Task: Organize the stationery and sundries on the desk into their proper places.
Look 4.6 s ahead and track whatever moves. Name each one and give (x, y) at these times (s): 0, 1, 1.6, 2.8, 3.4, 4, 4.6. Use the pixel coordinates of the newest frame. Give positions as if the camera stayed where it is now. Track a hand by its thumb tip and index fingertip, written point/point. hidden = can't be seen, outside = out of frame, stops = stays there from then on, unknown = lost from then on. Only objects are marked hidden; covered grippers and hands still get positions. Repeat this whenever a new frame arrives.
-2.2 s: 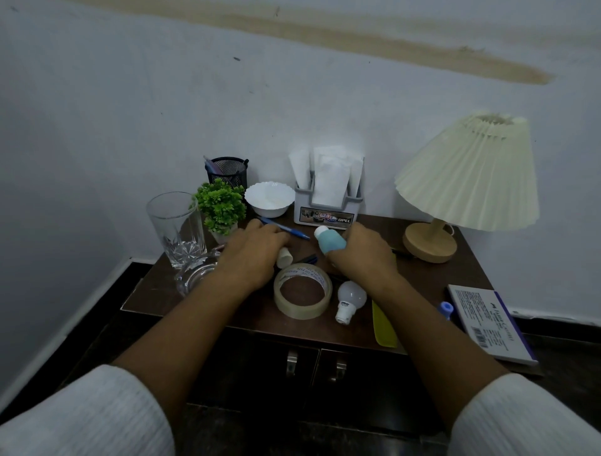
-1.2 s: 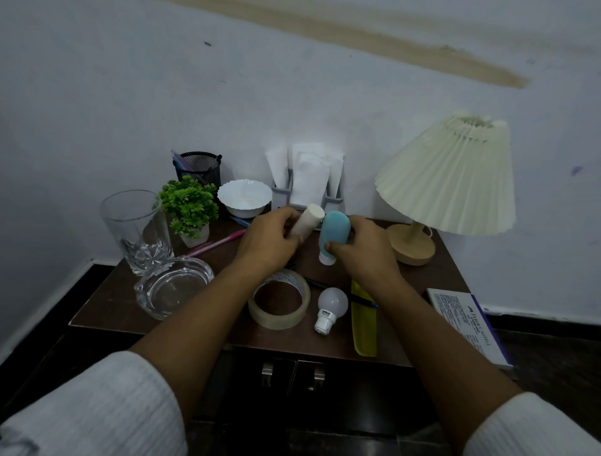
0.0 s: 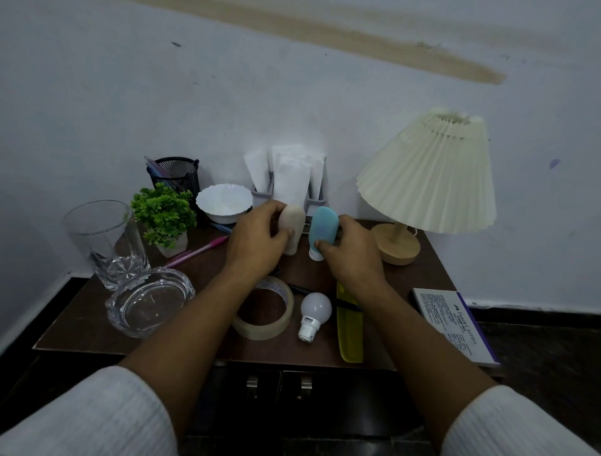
dark pen with blue end: (331, 300) (330, 296) (255, 221) (127, 117) hidden hidden hidden
dark pen with navy cap: (266, 273) (266, 273) (266, 273) (185, 134) (174, 151) stops
light blue pen: (222, 228) (222, 228) (222, 228) (222, 228) (222, 228) (200, 228) (136, 213)
left hand: (289, 228)/(288, 211) (285, 235)/(282, 218) (254, 210)/(256, 205) (115, 97)/(117, 89) (148, 134)/(140, 121) (194, 169)/(198, 163) (202, 187)/(205, 186)
right hand: (319, 238)/(331, 221) (335, 302)/(340, 294) (289, 245)/(280, 234) (213, 105)/(210, 104) (203, 135)/(194, 123) (246, 245)/(243, 231) (236, 245)/(228, 236)

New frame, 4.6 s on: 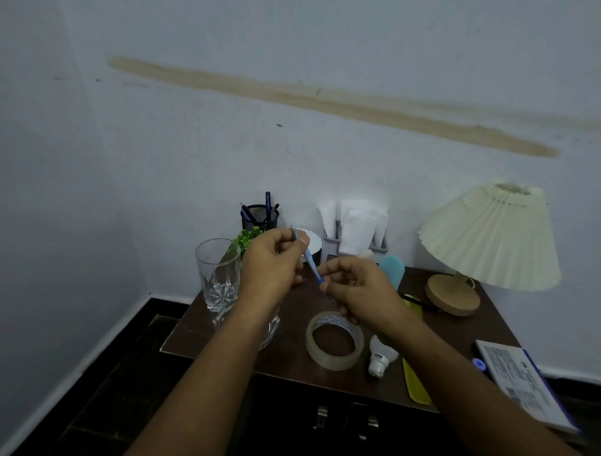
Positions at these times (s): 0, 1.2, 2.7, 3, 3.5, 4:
light blue pen: (309, 258) (278, 228) (259, 216) hidden hidden hidden
pink pen: hidden (315, 259) (272, 213) stops
left hand: (305, 235)/(304, 234) (263, 197)/(266, 192) (256, 198)/(253, 192) (267, 184)/(266, 178) (375, 276)/(376, 275) (374, 270)/(375, 268)
right hand: (324, 283)/(318, 275) (314, 259)/(312, 252) (278, 201)/(277, 194) (309, 214)/(307, 210) (419, 293)/(408, 293) (438, 305)/(434, 307)

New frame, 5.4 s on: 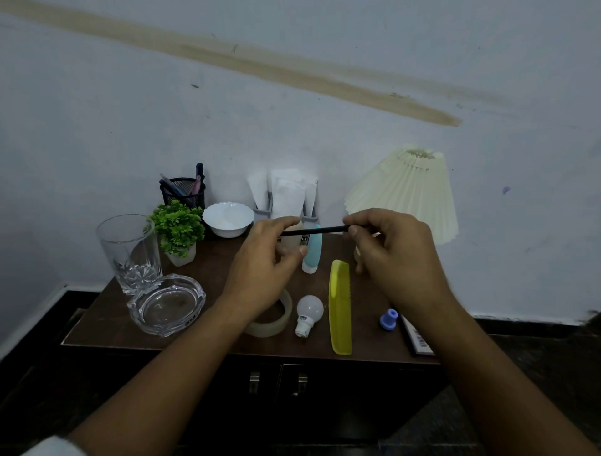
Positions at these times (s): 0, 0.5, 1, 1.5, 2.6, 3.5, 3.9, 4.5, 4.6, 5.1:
thin black pencil: (316, 230) (279, 228) (239, 209) (195, 156) hidden hidden hidden hidden hidden hidden
clear drinking glass: (131, 254) (131, 254) (131, 254) (131, 254) (131, 254) (146, 252) (158, 283) (162, 280) stops
small potted green plant: (178, 231) (178, 231) (178, 231) (178, 231) (178, 231) (178, 231) (178, 231) (176, 228) (175, 227) (179, 211)
left hand: (302, 246)/(301, 219) (266, 224)/(268, 222) (246, 210)/(256, 203) (135, 154)/(142, 141) (89, 192)/(103, 207) (97, 186)/(134, 224) (122, 214)/(147, 254) (136, 207)/(154, 238) (140, 205)/(161, 238) (138, 182)/(166, 215)
right hand: (356, 226)/(344, 220) (322, 242)/(322, 241) (255, 197)/(255, 192) (216, 134)/(216, 129) (155, 227)/(163, 215) (149, 258)/(165, 226) (162, 292)/(174, 257) (186, 253)/(193, 238) (183, 254)/(188, 242) (193, 236)/(190, 225)

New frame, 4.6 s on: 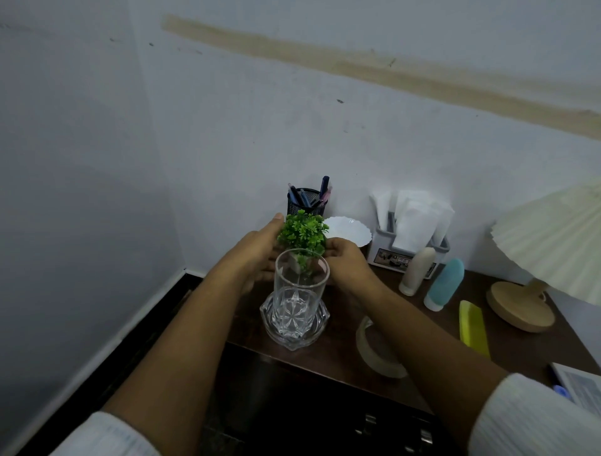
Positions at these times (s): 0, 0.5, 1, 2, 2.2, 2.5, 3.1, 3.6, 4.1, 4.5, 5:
clear drinking glass: (299, 291) (299, 291) (299, 291) (299, 291) (299, 291) (299, 291) (294, 251) (292, 246) stops
glass ashtray: (295, 320) (295, 320) (295, 320) (295, 320) (295, 320) (295, 321) (291, 276) (290, 270) stops
small potted green plant: (302, 238) (312, 223) (349, 210) (350, 219) stops
roll of clear tape: (382, 349) (382, 349) (382, 349) (382, 349) (382, 349) (382, 349) (382, 349) (382, 349) (388, 340) (369, 309) (364, 298)
left hand: (283, 214)/(292, 247) (288, 193)/(302, 226) (341, 173)/(337, 206) (294, 188)/(307, 223) (267, 233)/(283, 263) (264, 264)/(267, 289) (256, 246)/(276, 265) (311, 278)/(314, 283) (356, 314)/(360, 321) (354, 314)/(358, 309) (357, 323)/(358, 311)
right hand: (307, 266)/(310, 254) (321, 250)/(318, 238) (360, 235)/(356, 227) (357, 270)/(355, 251) (342, 306)/(341, 285) (325, 331)/(318, 311) (301, 300)/(301, 277) (341, 314)/(333, 296) (393, 369)/(386, 364) (389, 365)/(380, 338) (388, 361)/(382, 337)

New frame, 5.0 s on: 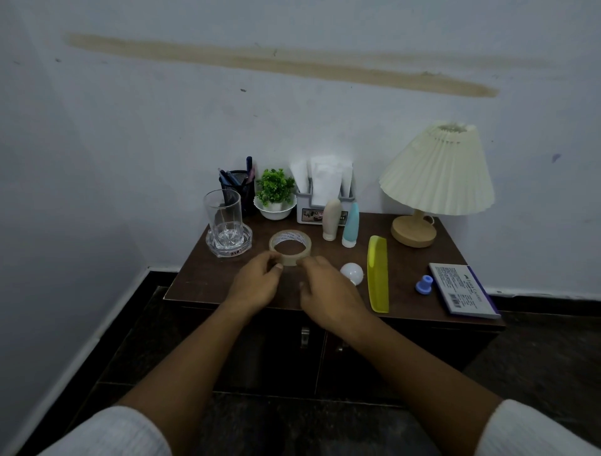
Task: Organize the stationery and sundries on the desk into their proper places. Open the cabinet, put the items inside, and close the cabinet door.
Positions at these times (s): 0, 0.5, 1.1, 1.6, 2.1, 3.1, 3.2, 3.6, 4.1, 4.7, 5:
white light bulb: (351, 275) (346, 273) (334, 262) stops
dark wooden cabinet door: (258, 350) (258, 350) (258, 350) (258, 350) (242, 347) (189, 424) (163, 434) (108, 449) outside stops
dark wooden cabinet door: (390, 362) (390, 362) (390, 362) (390, 362) (390, 362) (390, 362) (390, 362) (390, 362) (390, 362) (409, 369) (407, 382)
left hand: (280, 264)/(284, 257) (323, 275)/(331, 276) (328, 279)/(336, 274) (308, 338)/(301, 359) (302, 353)/(306, 347) outside outside outside (177, 356)/(200, 351) (320, 336)/(327, 320) (316, 340)/(331, 348)
right hand: (302, 283)/(299, 270) (352, 293)/(346, 284) (349, 300)/(340, 277) (335, 353)/(326, 339) (329, 366)/(324, 346) outside outside outside (219, 409)/(208, 392) (348, 356)/(348, 340) (365, 384)/(356, 375)

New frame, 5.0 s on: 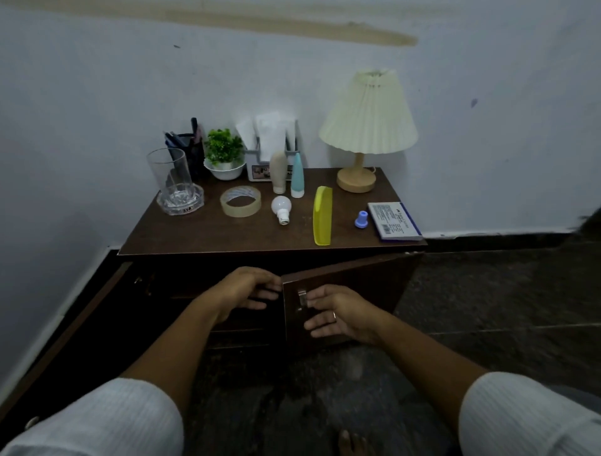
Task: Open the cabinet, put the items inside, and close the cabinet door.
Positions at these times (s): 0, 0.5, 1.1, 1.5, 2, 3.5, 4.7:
dark wooden cabinet door: (349, 301) (375, 338) (391, 342) (410, 343) (445, 358) (451, 346) (451, 346)
small blue stamp: (362, 220) (362, 220) (362, 220) (362, 220) (362, 220) (362, 218) (340, 288)
flat white and blue box: (394, 221) (394, 221) (394, 221) (394, 221) (394, 221) (389, 219) (362, 290)
left hand: (268, 276)/(282, 282) (346, 345)/(355, 361) (373, 345)/(382, 361) (399, 364)/(414, 374) (455, 372)/(471, 360) (361, 218)/(365, 205) (343, 288)/(344, 284)
right hand: (312, 305)/(305, 301) (388, 366)/(377, 371) (408, 368)/(399, 378) (435, 379)/(422, 388) (479, 339)/(476, 347) (374, 231)/(400, 218) (354, 312)/(377, 294)

